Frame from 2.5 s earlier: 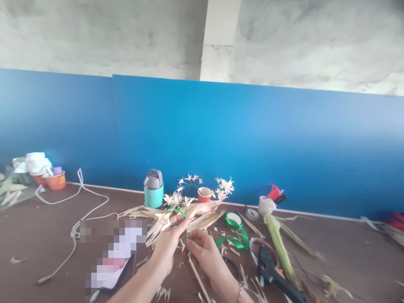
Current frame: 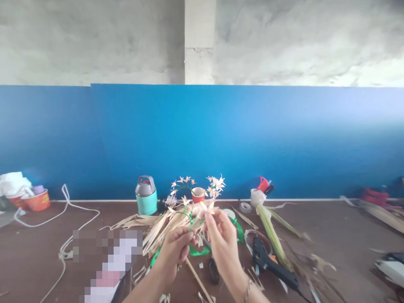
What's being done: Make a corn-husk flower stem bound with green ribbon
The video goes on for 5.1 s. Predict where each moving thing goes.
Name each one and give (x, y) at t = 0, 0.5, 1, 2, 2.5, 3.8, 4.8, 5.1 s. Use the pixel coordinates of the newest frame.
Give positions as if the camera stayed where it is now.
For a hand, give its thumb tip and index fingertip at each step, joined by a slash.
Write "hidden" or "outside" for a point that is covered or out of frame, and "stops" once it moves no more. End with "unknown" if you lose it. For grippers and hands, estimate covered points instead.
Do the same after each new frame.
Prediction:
green-wrapped stem with corn-husk flowers: (191, 224) (189, 225) (193, 244) (180, 248) (173, 242) (170, 239) (175, 240) (174, 240)
single corn-husk flower: (207, 210) (207, 221) (215, 239) (205, 251) (193, 298) stops
left hand: (195, 233)/(195, 237) (194, 228)/(194, 234) (196, 250)/(195, 254) (181, 241)/(177, 247) (169, 232)/(165, 233) (166, 237)/(165, 234) (172, 237)/(169, 236) (172, 236)/(170, 236)
right hand: (206, 214)/(205, 222) (196, 220)/(203, 233) (196, 244)/(204, 251) (191, 256)/(191, 248) (189, 270)/(183, 265) (194, 258)/(188, 260) (189, 262)/(192, 264) (191, 261)/(192, 261)

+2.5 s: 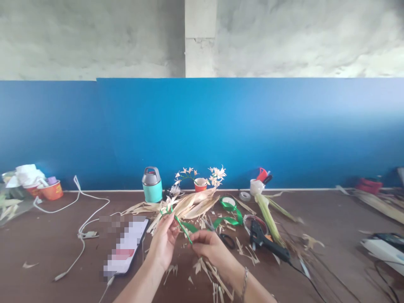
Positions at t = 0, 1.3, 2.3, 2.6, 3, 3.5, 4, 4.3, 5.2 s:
green-wrapped stem with corn-husk flowers: (179, 223) (177, 221) (181, 221) (181, 221) (181, 222) (180, 222) (175, 222) (161, 215) (192, 231)
left hand: (176, 215)/(172, 216) (173, 220)/(172, 217) (179, 218)/(176, 219) (179, 217)/(177, 219) (179, 218)/(177, 220) (179, 218)/(177, 220) (175, 219)/(170, 221) (168, 214)/(165, 215) (193, 228)/(192, 232)
right hand: (194, 246)/(189, 242) (198, 236)/(193, 238) (194, 240)/(196, 242) (195, 239)/(196, 239) (195, 243)/(195, 241) (199, 241)/(197, 243) (199, 235)/(195, 242) (198, 234)/(195, 235) (199, 224)/(199, 231)

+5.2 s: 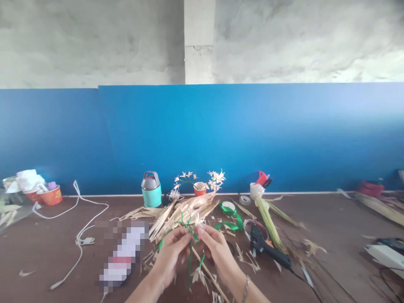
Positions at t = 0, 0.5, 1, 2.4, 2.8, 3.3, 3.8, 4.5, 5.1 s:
green-wrapped stem with corn-husk flowers: (191, 237) (196, 239) (197, 242) (192, 233) (192, 233) (198, 234) (198, 234) (196, 206) (190, 203)
left hand: (192, 234)/(191, 238) (201, 246)/(200, 239) (203, 247)/(203, 242) (192, 236)/(192, 237) (193, 234)/(192, 239) (201, 240)/(198, 249) (200, 229)/(199, 232) (198, 205)/(192, 213) (193, 203)/(190, 204)
right hand: (198, 230)/(197, 237) (200, 229)/(202, 237) (200, 233)/(202, 240) (197, 233)/(198, 231) (198, 232)/(194, 229) (198, 232)/(203, 242) (198, 232)/(202, 243) (198, 206)/(201, 214) (199, 208)/(200, 217)

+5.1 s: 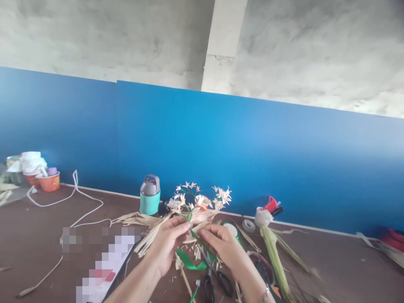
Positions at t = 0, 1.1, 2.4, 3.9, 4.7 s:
green-wrapped stem with corn-husk flowers: (191, 223) (166, 208) (205, 251) (191, 252) (193, 254)
black-handled scissors: (215, 278) (221, 272) (223, 219) (201, 231) (202, 232)
left hand: (194, 225)/(190, 224) (168, 210)/(167, 209) (201, 244)/(203, 236) (198, 224)/(195, 229) (198, 224)/(195, 231)
right hand: (199, 231)/(199, 241) (229, 277)/(219, 267) (215, 221)/(220, 216) (194, 239)/(195, 233) (195, 242)/(193, 230)

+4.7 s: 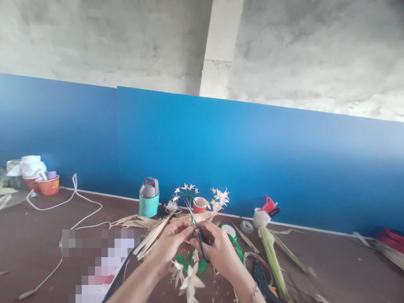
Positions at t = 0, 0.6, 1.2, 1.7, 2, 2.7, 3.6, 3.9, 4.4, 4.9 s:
green-wrapped stem with corn-husk flowers: (191, 254) (192, 255) (194, 258) (193, 258) (193, 259) (192, 259) (192, 261) (194, 263) (180, 251) (175, 258)
black-handled scissors: (199, 232) (197, 233) (197, 233) (197, 233) (197, 233) (197, 234) (196, 233) (198, 232) (210, 261) (205, 271)
left hand: (196, 225)/(193, 231) (193, 222)/(188, 226) (193, 225)/(192, 228) (195, 225)/(194, 226) (193, 226)/(193, 230) (192, 226)/(189, 232) (194, 227)/(190, 232) (197, 231)/(193, 236) (188, 220)/(185, 225) (193, 220)/(185, 229)
right hand: (193, 242)/(191, 231) (197, 245)/(190, 237) (195, 247)/(191, 237) (197, 246)/(192, 233) (196, 248)/(190, 232) (195, 247)/(191, 237) (194, 245)/(194, 241) (193, 244)/(193, 232) (213, 264)/(215, 260) (207, 274)/(206, 263)

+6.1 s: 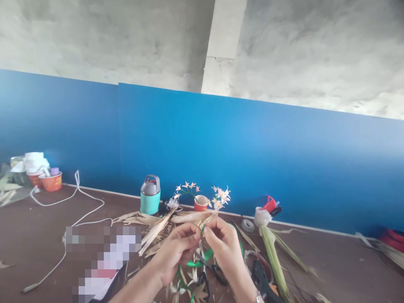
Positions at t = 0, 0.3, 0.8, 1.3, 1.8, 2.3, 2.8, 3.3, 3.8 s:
green-wrapped stem with corn-husk flowers: (187, 257) (186, 259) (178, 258) (177, 256) (176, 249) (180, 256) (174, 259) (169, 269) (173, 262)
black-handled scissors: (208, 271) (208, 271) (206, 271) (208, 268) (216, 246) (209, 244) (207, 243) (204, 247) (206, 243)
left hand: (203, 234)/(195, 240) (203, 231)/(194, 240) (194, 221)/(192, 229) (190, 219)/(190, 223) (189, 217)/(187, 224) (198, 231)/(196, 236) (196, 234)/(190, 238) (189, 240)/(187, 244) (192, 233)/(187, 237)
right hand: (204, 229)/(207, 237) (205, 229)/(206, 237) (212, 271)/(211, 264) (222, 281)/(212, 265) (218, 259)/(211, 251) (199, 259)/(199, 247) (197, 258)/(194, 250) (196, 263)/(199, 260) (198, 259)/(198, 253)

